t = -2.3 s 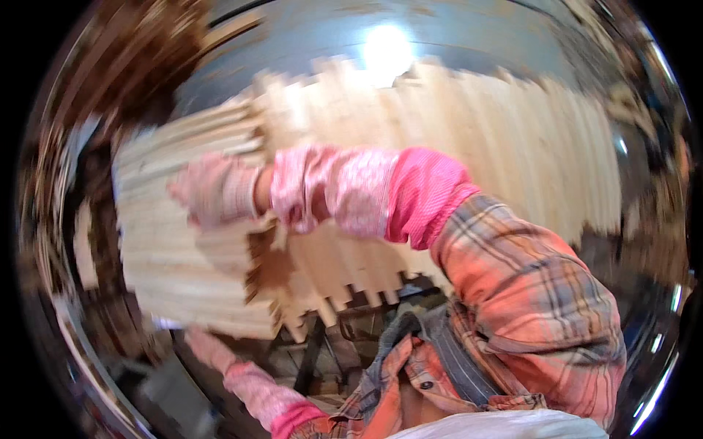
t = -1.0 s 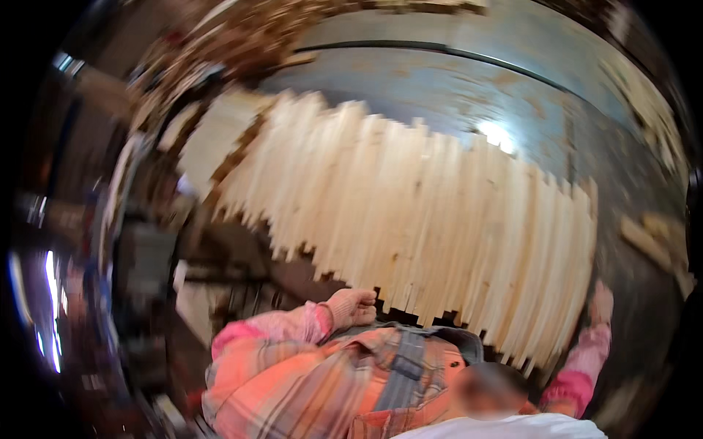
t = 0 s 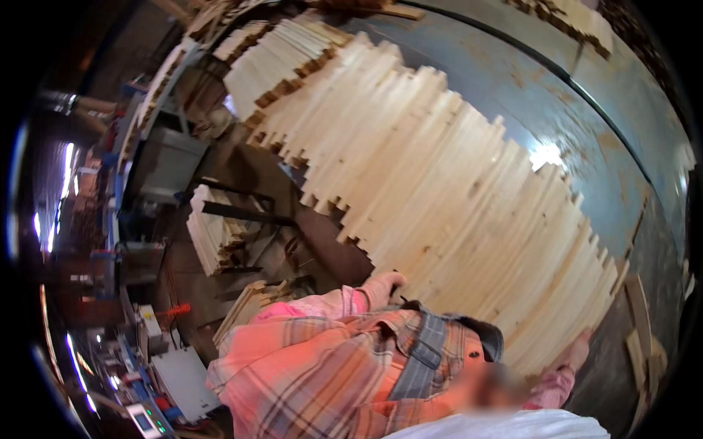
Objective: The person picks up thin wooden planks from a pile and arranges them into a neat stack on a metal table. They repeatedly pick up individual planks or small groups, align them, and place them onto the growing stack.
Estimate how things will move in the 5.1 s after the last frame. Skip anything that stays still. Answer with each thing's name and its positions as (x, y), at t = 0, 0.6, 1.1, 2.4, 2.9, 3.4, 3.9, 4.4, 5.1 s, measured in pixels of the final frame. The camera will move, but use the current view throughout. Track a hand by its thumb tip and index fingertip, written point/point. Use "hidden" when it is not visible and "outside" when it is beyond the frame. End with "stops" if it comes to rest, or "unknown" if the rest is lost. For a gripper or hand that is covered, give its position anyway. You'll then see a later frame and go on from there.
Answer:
bundle of pale wooden planks: (544, 291) (533, 307) (533, 342) (551, 322) (529, 284) (372, 143) (276, 74) (278, 71) (271, 74)
bundle of pale wooden planks: (439, 203) (439, 203) (439, 203) (439, 203) (439, 203) (439, 203) (439, 203) (439, 203) (442, 243)
left hand: (404, 283)/(403, 282) (406, 302)/(400, 305) (442, 362)/(433, 351) (522, 308)/(516, 278) (476, 263)/(480, 213) (296, 149)/(305, 129) (233, 75)/(243, 72) (242, 70)/(242, 70) (317, 251)/(315, 251)
right hand: (588, 328)/(576, 334) (576, 325)/(570, 330) (561, 364)/(558, 367) (582, 360)/(575, 369) (570, 354)/(557, 366) (466, 191)/(478, 218) (309, 60)/(326, 74) (285, 69)/(299, 72) (488, 294)/(502, 305)

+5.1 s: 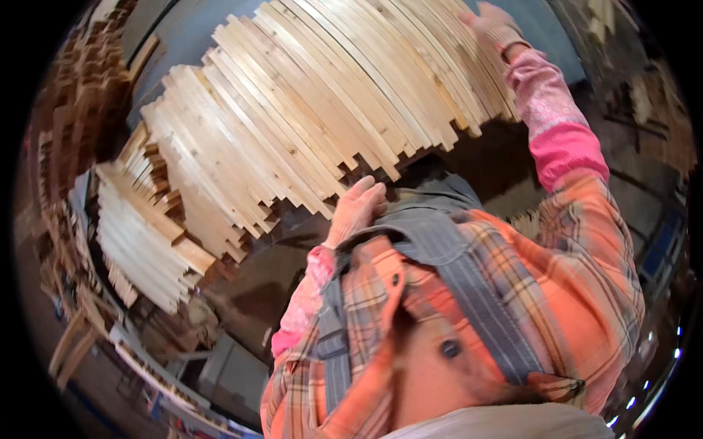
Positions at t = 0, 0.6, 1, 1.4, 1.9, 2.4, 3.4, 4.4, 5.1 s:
bundle of pale wooden planks: (384, 71) (406, 58) (424, 50) (418, 46) (287, 29) (139, 243) (101, 217) stops
thin wooden plank with dark crack: hidden hidden hidden hidden hidden hidden outside outside (606, 9)
left hand: (376, 187)/(374, 193) (406, 126)/(391, 125) (390, 90)/(369, 90) (377, 85)/(358, 76) (214, 164)/(200, 141) (160, 305)/(158, 298) (108, 283)/(101, 268) outside outside
right hand: (458, 19)/(471, 13) (481, 6)/(488, 15) (489, 14)/(500, 27) (499, 17)/(515, 35) outside (88, 193)/(97, 163) (362, 73)/(376, 48) (583, 38)/(592, 40) (623, 56)/(604, 44)

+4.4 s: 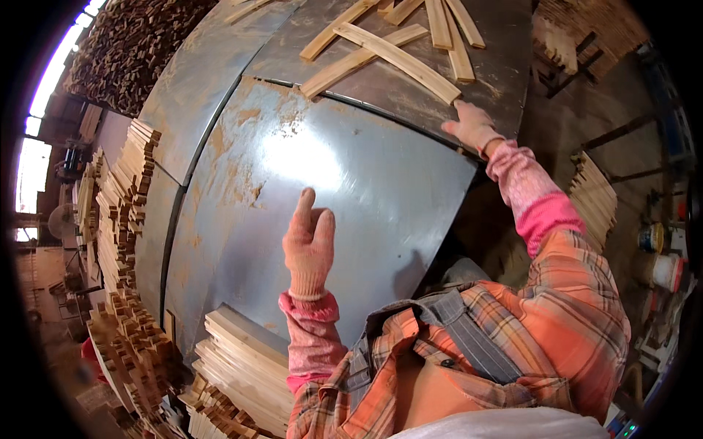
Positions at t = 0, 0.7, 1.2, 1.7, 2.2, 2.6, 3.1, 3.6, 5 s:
thin wooden plank with dark crack: (398, 59) (436, 52) (444, 75) (418, 122) (349, 212) (317, 236) (456, 393) (510, 393) hidden
thin wooden plank: (357, 60) (377, 60) (386, 106) (359, 182) (315, 267) (341, 208) stops
left hand: (325, 216)/(309, 193) (337, 107)/(331, 102) (383, 157)/(397, 151) (393, 247)/(390, 229) (378, 290)/(345, 299) (404, 254)/(377, 271) (447, 349)/(442, 347) (530, 390)/(526, 390) (240, 211)/(222, 213)
right hand: (447, 127)/(459, 107) (496, 90)/(471, 99) (474, 108)/(451, 122) (454, 171)/(433, 167) (392, 227)/(388, 210) (370, 249)/(371, 244) (442, 328)/(432, 334) (370, 309)/(347, 298) (310, 43)/(301, 34)

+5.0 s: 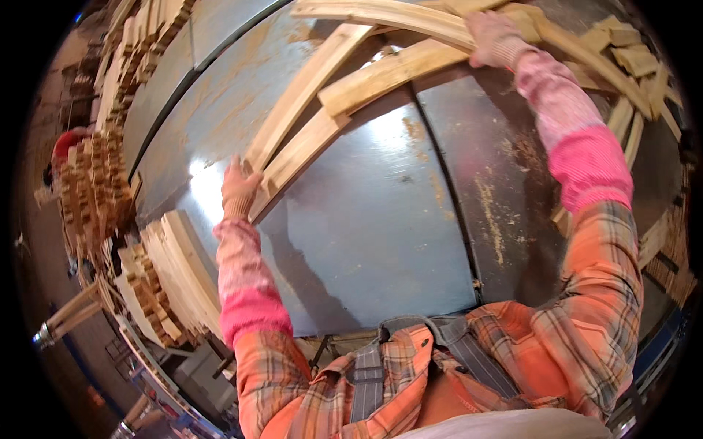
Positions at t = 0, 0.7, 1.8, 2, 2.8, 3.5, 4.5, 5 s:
thin wooden plank: (302, 151) (302, 151) (222, 276) (217, 274) hidden hidden hidden hidden
thin wooden plank: (305, 88) (276, 189) (195, 285) (196, 286) hidden hidden hidden hidden
thin wooden plank: (395, 15) (378, 136) (204, 289) (204, 287) hidden hidden hidden hidden
thin wooden plank: (588, 57) (588, 57) (588, 57) (474, 85) outside hidden hidden hidden
thin wooden plank: (423, 60) (423, 60) (423, 60) (423, 60) (423, 60) (423, 60) (353, 77) (299, 104)
thin wooden plank: hidden hidden hidden hidden hidden (312, 174) (393, 6) (467, 52)
left hand: (261, 173)/(243, 157) (294, 233)/(306, 233) (220, 309)/(204, 304) (224, 306)/(206, 302) (262, 402)/(256, 396) (334, 429)/(330, 424) (298, 91)/(285, 81) (343, 31)/(305, 42)
right hand: (474, 52)/(473, 28) (382, 215)/(397, 204) (289, 229)/(307, 198) (463, 164)/(497, 143) (383, 308)/(365, 281) (373, 355)/(369, 336) (420, 13)/outside (481, 97)/(496, 90)

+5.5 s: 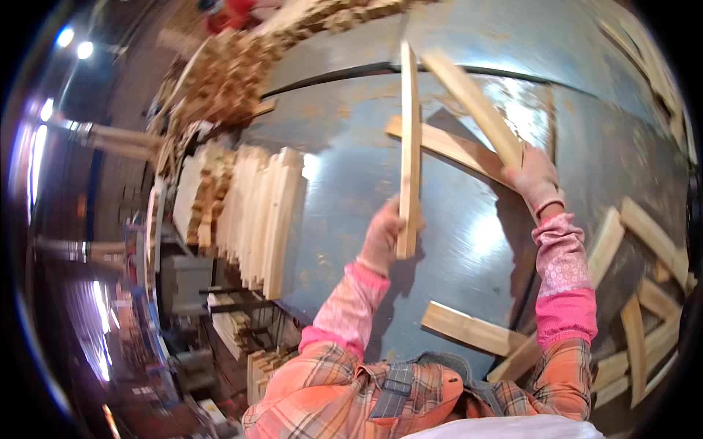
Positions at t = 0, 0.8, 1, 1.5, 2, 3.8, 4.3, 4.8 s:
thin wooden plank: (456, 148) (318, 226) (294, 234) (286, 264) hidden hidden hidden hidden
thin wooden plank: (410, 148) (276, 215) (276, 215) hidden hidden hidden hidden hidden
thin wooden plank: (483, 115) (285, 218) (285, 218) hidden hidden hidden hidden hidden
thin wooden plank: (483, 333) (483, 333) (483, 333) (511, 357) (372, 247) (304, 240) (304, 240) hidden
thin wooden plank: (593, 269) (593, 269) (593, 269) (566, 306) (547, 324) hidden hidden hidden
thin wooden plank: hidden hidden hidden hidden hidden (516, 421) (581, 403) (539, 368)
thin wooden plank: hidden hidden hidden hidden hidden hidden (646, 282) (667, 246)
thin wooden plank: hidden hidden hidden hidden hidden hidden (613, 418) (636, 374)
left hand: (402, 220)/(414, 202) (319, 257)/(312, 250) (285, 264)/(274, 253) (447, 358)/(467, 326) (337, 299)/(338, 282) (251, 382)/(251, 377) (315, 290)/(320, 271) (615, 165)/(606, 137)
right hand: (507, 173)/(521, 150) (317, 296)/(324, 281) (416, 284)/(441, 269) (539, 365)/(541, 355) (505, 381)/(502, 372) (381, 366)/(395, 356) (562, 358)/(576, 354) (642, 371)/(640, 387)

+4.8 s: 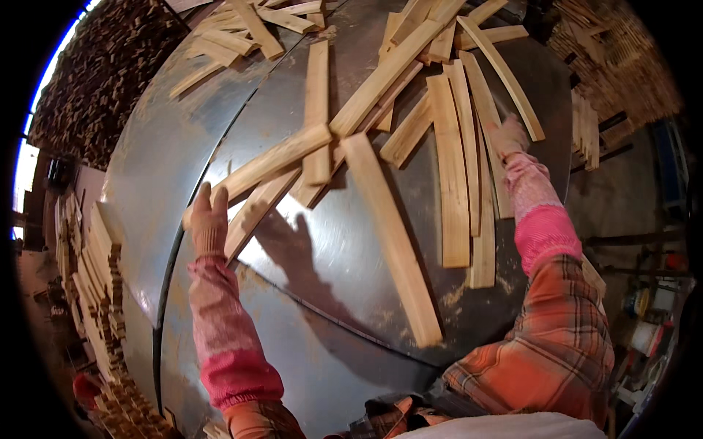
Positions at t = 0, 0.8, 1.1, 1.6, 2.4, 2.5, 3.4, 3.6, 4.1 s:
thin wooden plank: (261, 167) (236, 314) (236, 314) (236, 314) (236, 314) (236, 314) (236, 314) (236, 314) (226, 352)
thin wooden plank: (317, 110) (316, 145) (291, 193) (258, 286) stops
thin wooden plank: (489, 132) (430, 186) (428, 217) (427, 211) (427, 211) (427, 211) hidden hidden hidden
thin wooden plank: (384, 75) (384, 75) (384, 75) (302, 213) (312, 201) (309, 202) hidden hidden hidden
thin wooden plank: hidden (391, 60) (391, 60) (323, 131) (449, 145) (449, 145) (449, 145) (449, 145) hidden
thin wooden plank: hidden hidden hidden hidden (336, 116) (336, 116) (329, 149) (355, 198) hidden
left hand: (224, 192)/(208, 187) (316, 201)/(285, 185) (283, 224)/(270, 226) (289, 237)/(271, 228) (349, 200)/(334, 194) (347, 199)/(326, 187) (338, 178)/(335, 187) (407, 273)/(383, 260) (259, 364)/(254, 366)
right hand: (485, 125)/(507, 119) (423, 201)/(438, 170) (415, 225)/(426, 190) (295, 172)/(295, 147) (376, 244)/(370, 229) (330, 184)/(326, 164) (386, 202)/(370, 204) (376, 250)/(369, 248) (306, 179)/(298, 160)

